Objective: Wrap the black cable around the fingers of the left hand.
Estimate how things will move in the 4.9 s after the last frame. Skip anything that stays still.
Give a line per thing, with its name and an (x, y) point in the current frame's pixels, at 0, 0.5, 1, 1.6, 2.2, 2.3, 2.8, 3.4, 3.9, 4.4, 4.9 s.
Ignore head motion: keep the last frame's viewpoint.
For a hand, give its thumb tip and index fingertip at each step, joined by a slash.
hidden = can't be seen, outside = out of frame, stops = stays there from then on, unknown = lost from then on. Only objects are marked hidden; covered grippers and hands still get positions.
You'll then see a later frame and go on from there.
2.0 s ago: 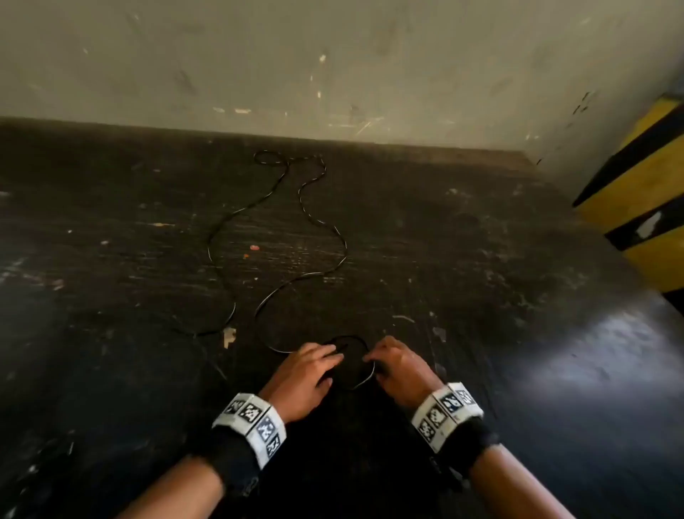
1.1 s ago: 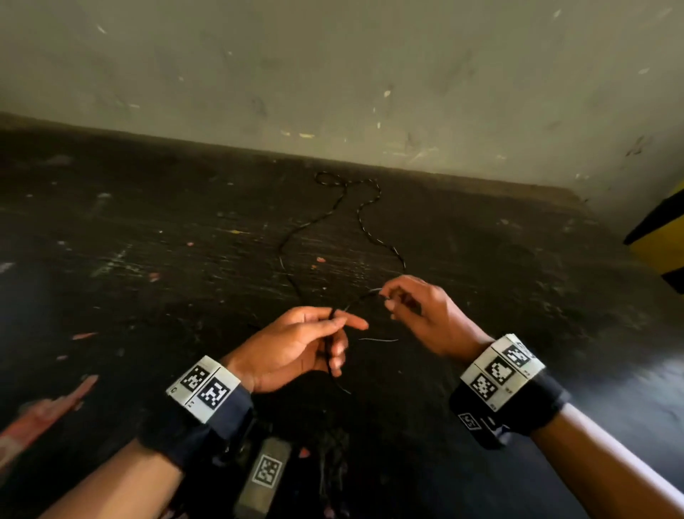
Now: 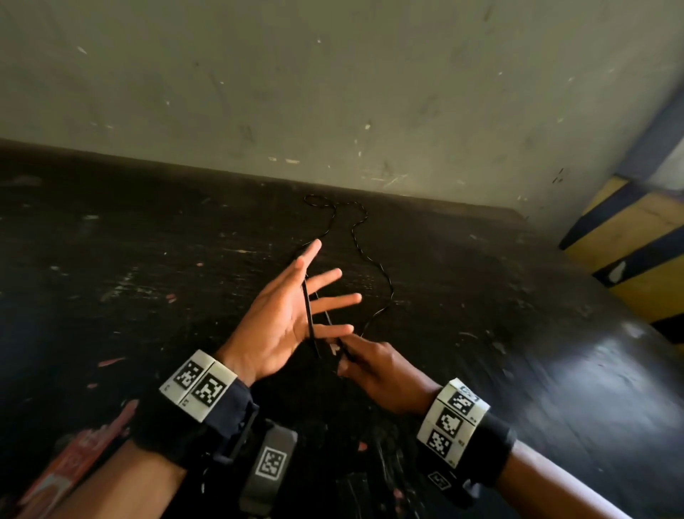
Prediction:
black cable: (342, 289) (323, 293) (320, 296) (315, 294) (328, 301) (328, 300) (298, 250) (306, 288) (321, 305) (294, 222) (295, 255)
left hand: (305, 258)/(320, 238) (284, 243)/(294, 225) (293, 267)/(299, 245) (311, 295)/(325, 273) (330, 293)/(358, 266) (329, 287)/(362, 261) (288, 182)/(297, 158) (314, 249)/(323, 219) (336, 280)/(370, 266) (284, 153)/(310, 131) (289, 202)/(295, 180)
right hand: (341, 362)/(326, 349) (332, 366)/(312, 344) (340, 346)/(324, 344) (340, 284)/(334, 280) (362, 219)/(377, 218) (361, 213)/(380, 217) (311, 323)/(293, 293) (338, 342)/(332, 343) (369, 227)/(390, 223) (309, 290)/(304, 291) (312, 344)/(295, 332)

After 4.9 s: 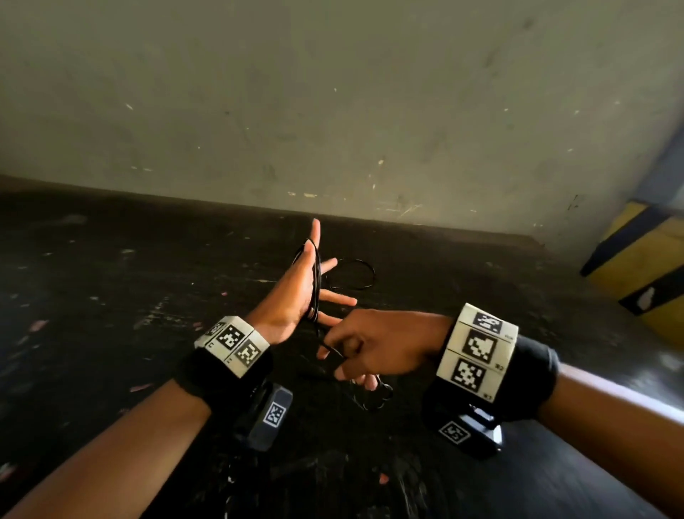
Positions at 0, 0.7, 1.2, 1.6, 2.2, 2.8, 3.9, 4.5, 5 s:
black cable: (316, 284) (332, 320) (344, 325) (343, 249) (342, 308) (342, 291) (407, 301) (422, 253) (406, 220)
left hand: (313, 237)/(318, 216) (341, 290)/(352, 271) (358, 286)/(393, 273) (342, 190)/(354, 171) (359, 271)/(366, 255) (356, 244)/(394, 230) (415, 270)/(414, 283) (442, 212)/(463, 203) (394, 178)/(387, 169)
right hand: (335, 368)/(318, 357) (382, 270)/(401, 284) (385, 254)/(418, 263) (335, 304)/(325, 302) (380, 308)/(373, 308) (379, 233)/(390, 249) (453, 257)/(457, 259) (433, 251)/(425, 266) (412, 292)/(401, 281)

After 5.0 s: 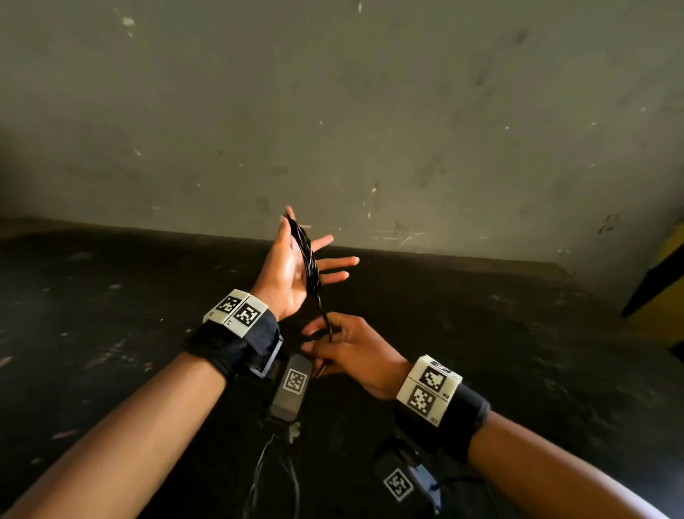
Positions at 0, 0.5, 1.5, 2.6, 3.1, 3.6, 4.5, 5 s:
black cable: (308, 260) (316, 308) (330, 248) (341, 338) (331, 291) (319, 244) (310, 321) (304, 293)
left hand: (288, 213)/(296, 202) (328, 270)/(327, 244) (324, 195)/(350, 180) (368, 295)/(380, 318) (346, 244)/(395, 236) (314, 198)/(327, 179) (318, 271)/(362, 255) (302, 249)/(313, 227)
right hand: (307, 346)/(302, 331) (357, 329)/(351, 334) (335, 318)/(328, 317) (374, 295)/(384, 291) (381, 250)/(379, 278) (321, 334)/(311, 328) (357, 291)/(350, 295) (314, 358)/(315, 354)

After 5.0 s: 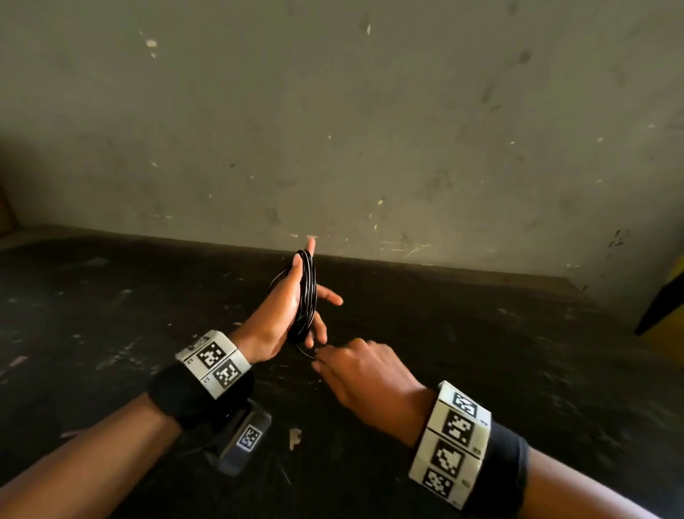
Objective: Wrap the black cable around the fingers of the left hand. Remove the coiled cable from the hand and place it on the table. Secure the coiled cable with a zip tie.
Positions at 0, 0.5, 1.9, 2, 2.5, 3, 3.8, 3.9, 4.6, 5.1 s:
black cable: (306, 297) (321, 320) (268, 410) (257, 407) (175, 396) (149, 391) outside outside outside (264, 479)
black cable tie: hidden hidden hidden hidden hidden hidden hidden hidden (164, 474) (289, 398)
left hand: (305, 255)/(317, 235) (320, 279)/(328, 267) (281, 354)/(282, 376) (264, 350)/(262, 369) (204, 311)/(169, 349) (153, 329)/(156, 363) (17, 512)/(31, 500) outside/(15, 514) (164, 483)/(153, 509) (266, 419)/(264, 446)
right hand: (313, 360)/(315, 357) (331, 363)/(334, 365) (261, 382)/(277, 374) (249, 375)/(266, 370) (173, 347)/(171, 339) (161, 343)/(161, 347) outside outside (167, 490)/(167, 492) (291, 406)/(283, 400)

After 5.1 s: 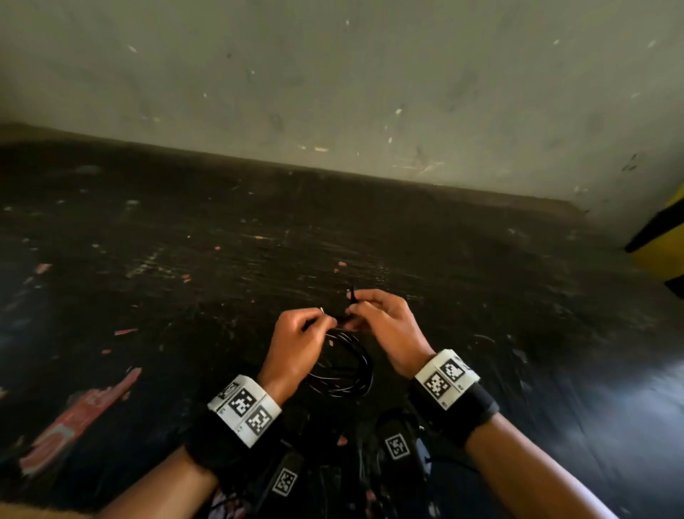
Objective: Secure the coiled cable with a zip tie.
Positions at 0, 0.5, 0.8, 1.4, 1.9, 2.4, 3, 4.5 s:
black cable: (340, 362) (363, 336) (364, 321) (361, 306) (371, 300) (387, 308) (377, 330) (163, 405)
black cable tie: (351, 299) (379, 278) (375, 301) (355, 258) (364, 244) (387, 250) (395, 276) hidden
left hand: (333, 316)/(339, 337) (354, 284)/(355, 299) (353, 266)/(350, 280) (341, 250)/(343, 248) (362, 253)/(373, 266) (380, 255)/(387, 273) (389, 273)/(393, 292) (153, 347)/(156, 375)
right hand: (353, 305)/(345, 300) (390, 287)/(392, 274) (392, 303)/(395, 287) (374, 295)/(366, 295) (387, 291)/(369, 281) (386, 271)/(382, 261) (390, 286)/(393, 270) (175, 376)/(185, 391)

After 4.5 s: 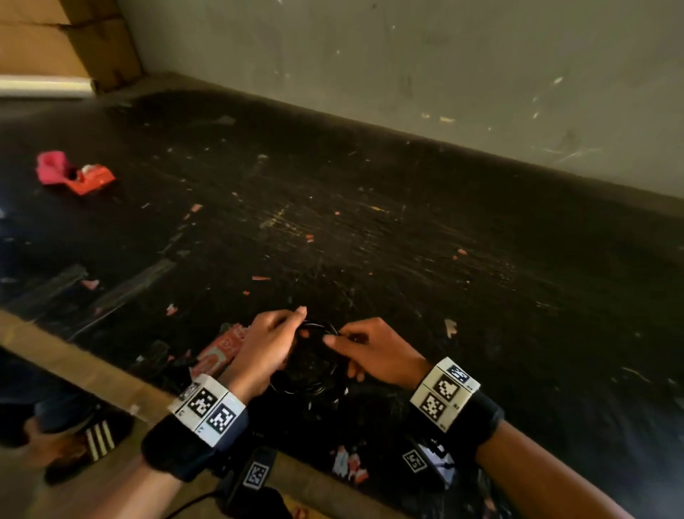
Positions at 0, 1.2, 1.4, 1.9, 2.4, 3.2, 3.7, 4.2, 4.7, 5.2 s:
black cable: (312, 362) (328, 389) (367, 380) (470, 367) (505, 359) (527, 338) (527, 357) (533, 354) (541, 365) (530, 388)
black cable tie: hidden hidden hidden (484, 420) (524, 425) (542, 394) (526, 409) (530, 408) (525, 413) (498, 419)
black cable tie: hidden hidden (388, 335) (498, 311) (533, 306) (574, 330) (537, 306) (548, 296) (551, 311) (561, 346)
left hand: (305, 305)/(307, 332) (352, 333)/(350, 351) (385, 327)/(389, 342) (477, 306)/(484, 323) (522, 295)/(526, 312) (527, 283)/(525, 307) (526, 295)/(530, 317) (539, 300)/(545, 315) (538, 310)/(541, 329) (554, 343)/(547, 361)
right hand: (326, 339)/(332, 354) (353, 354)/(351, 353) (388, 343)/(386, 342) (510, 313)/(507, 308) (555, 335)/(552, 322) (551, 330)/(552, 321) (542, 349)/(538, 343) (546, 346)/(539, 335) (557, 321)/(553, 312) (557, 353)/(551, 353)

